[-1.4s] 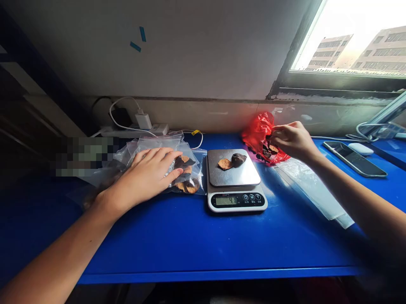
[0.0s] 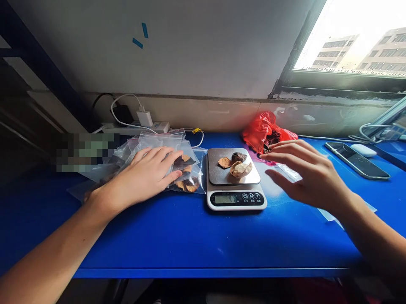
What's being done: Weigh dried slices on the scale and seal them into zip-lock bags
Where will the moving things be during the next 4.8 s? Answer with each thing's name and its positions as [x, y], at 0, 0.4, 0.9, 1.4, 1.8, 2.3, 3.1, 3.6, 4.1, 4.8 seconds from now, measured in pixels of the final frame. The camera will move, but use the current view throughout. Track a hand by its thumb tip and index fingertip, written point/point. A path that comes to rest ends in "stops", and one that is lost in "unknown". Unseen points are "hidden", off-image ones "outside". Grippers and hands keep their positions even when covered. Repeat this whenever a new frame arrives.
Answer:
clear zip-lock bag: [327, 192] [327, 192] [327, 192] [323, 192] [301, 222] [256, 232] [253, 250] [243, 244] [250, 201] [171, 229]
left hand: [179, 170]/[182, 154] [178, 168]/[183, 154] [178, 168]/[182, 154] [177, 169]/[181, 154] [188, 182]/[212, 177] [230, 215]/[236, 202] [215, 206]/[222, 217] [214, 242]/[206, 236] [213, 222]/[221, 186] [247, 296]/[254, 219]
right hand: [269, 168]/[262, 159] [302, 169]/[293, 161] [293, 165]/[289, 161] [292, 159]/[294, 164] [286, 177]/[287, 182] [250, 197]/[249, 207] [270, 256]/[278, 265] [259, 217]/[259, 220] [290, 210]/[291, 213] [240, 277]/[219, 262]

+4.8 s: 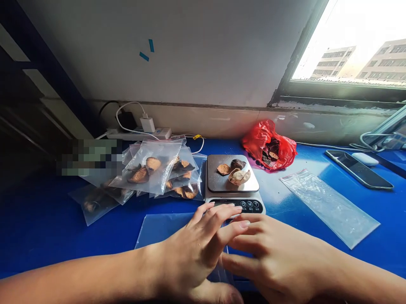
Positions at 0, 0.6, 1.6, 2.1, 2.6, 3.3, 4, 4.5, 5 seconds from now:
small orange dried slice: [223, 169] [223, 169] [223, 169] [223, 169] [224, 185] [234, 234] [242, 249] [247, 221] [220, 195]
dark round dried slice: [238, 164] [238, 164] [238, 164] [238, 164] [228, 182] [215, 208] [211, 206] [211, 204] [216, 214]
large pale dried slice: [239, 177] [239, 177] [238, 180] [201, 224] [198, 217] [205, 218] [200, 216] [200, 215] [198, 212]
clear zip-lock bag: [168, 236] [166, 235] [193, 213] [195, 219] [190, 221] [195, 220] [193, 223] [193, 223] [192, 219]
left hand: outside/[251, 228] outside/[258, 237] [215, 234]/[215, 174] [219, 235]/[222, 182] [213, 225]/[214, 179] [223, 228]/[223, 184] [216, 221]/[216, 182] [214, 216]/[218, 182] [212, 210]/[209, 178]
right hand: [237, 289]/[216, 273] [213, 296]/[203, 268] [244, 189]/[239, 181] [235, 180]/[230, 155] [236, 189]/[224, 187] [236, 207]/[235, 213] [259, 231]/[248, 235] [255, 229]/[248, 230] [234, 228]/[226, 216]

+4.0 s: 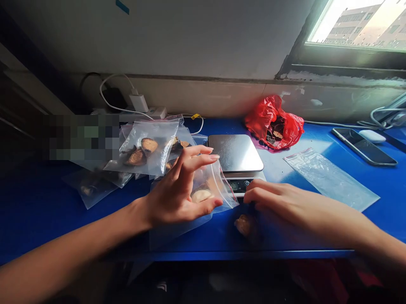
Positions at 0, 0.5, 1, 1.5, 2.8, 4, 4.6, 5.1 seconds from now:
small orange dried slice: [244, 225] [249, 199] [222, 174] [240, 169] [236, 224] [247, 229] hidden hidden
dark round dried slice: [213, 186] [211, 183] [217, 193] [223, 204] [234, 233] [243, 241] [176, 171] [130, 144]
large pale dried slice: [201, 196] [201, 194] [198, 191] [232, 205] [262, 227] [268, 230] [195, 164] [152, 134]
clear zip-lock bag: [193, 203] [194, 203] [193, 199] [224, 214] [252, 214] [259, 220] [184, 141] [140, 118]
left hand: [218, 199]/[219, 160] [215, 195]/[220, 160] [213, 189]/[211, 155] [221, 176]/[220, 168] [213, 177]/[205, 186] [214, 185]/[214, 196] [129, 109]/[136, 114] [110, 93]/[89, 73]
right hand: [261, 208]/[250, 212] [257, 206]/[250, 207] [237, 206]/[228, 195] [267, 184]/[271, 189] [258, 164]/[259, 156] [253, 175]/[253, 183] [312, 123]/[308, 127] [298, 132]/[296, 136]

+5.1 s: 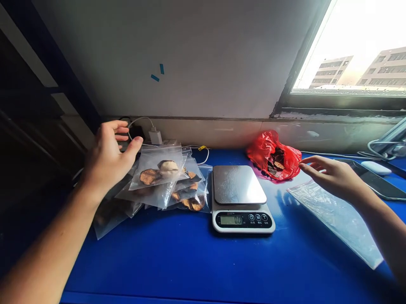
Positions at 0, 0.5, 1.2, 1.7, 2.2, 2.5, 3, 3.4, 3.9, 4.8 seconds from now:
red plastic bag: [273, 157] [273, 157] [272, 154] [270, 151] [270, 152] [270, 152] [269, 153] [270, 152] [269, 151] [280, 150]
left hand: [143, 139]/[131, 124] [181, 177]/[180, 160] [181, 178]/[181, 161] [178, 178]/[179, 160] [178, 182]/[181, 161] [178, 182]/[181, 162] [178, 183]/[182, 163] [179, 181]/[181, 162] [247, 165]/[247, 150] [256, 138]/[266, 131]
right hand: [299, 166]/[299, 169] [277, 157]/[271, 160] [294, 163]/[286, 163] [269, 154]/[268, 150] [273, 150]/[274, 146] [271, 150]/[271, 146] [269, 150]/[270, 147] [272, 152]/[273, 148] [262, 159]/[263, 154] [281, 159]/[279, 161]

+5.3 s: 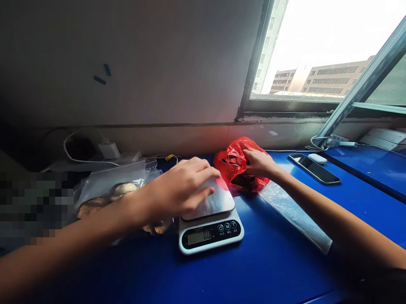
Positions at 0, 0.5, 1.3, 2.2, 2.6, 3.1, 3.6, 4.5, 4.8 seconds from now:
curled dark and orange dried slice: hidden hidden hidden [252, 170] [250, 171] [201, 192] stops
long dark dried slice: hidden hidden hidden hidden hidden hidden hidden [240, 212] [221, 208]
left hand: [209, 186]/[218, 180] [164, 218]/[173, 209] [149, 218]/[161, 207] [153, 226]/[165, 212] [157, 229]/[169, 215] [155, 229]/[166, 217] [158, 228]/[168, 217] [158, 238]/[171, 230] [159, 241]/[171, 233]
right hand: [241, 162]/[242, 159] [230, 149]/[230, 145] [247, 171]/[241, 166] [248, 170]/[255, 172] [252, 182]/[253, 181] [238, 178]/[239, 183] [241, 164]/[237, 164] [237, 215]/[251, 216] [225, 208]/[226, 205]

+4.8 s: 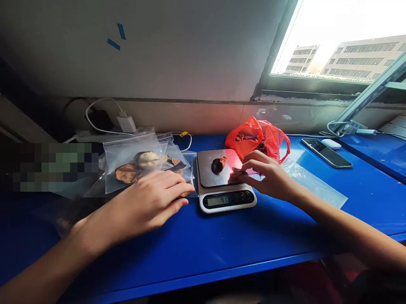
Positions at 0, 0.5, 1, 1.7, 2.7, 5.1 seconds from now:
long dark dried slice: [238, 176] [229, 168] stops
thin brown dried slice: hidden hidden hidden [256, 160] [233, 170] [226, 169]
right hand: [239, 178]/[240, 175] [235, 177]/[228, 165] [260, 148]/[259, 151] [260, 162]/[265, 164] [247, 166]/[239, 167] [244, 133]/[245, 132]

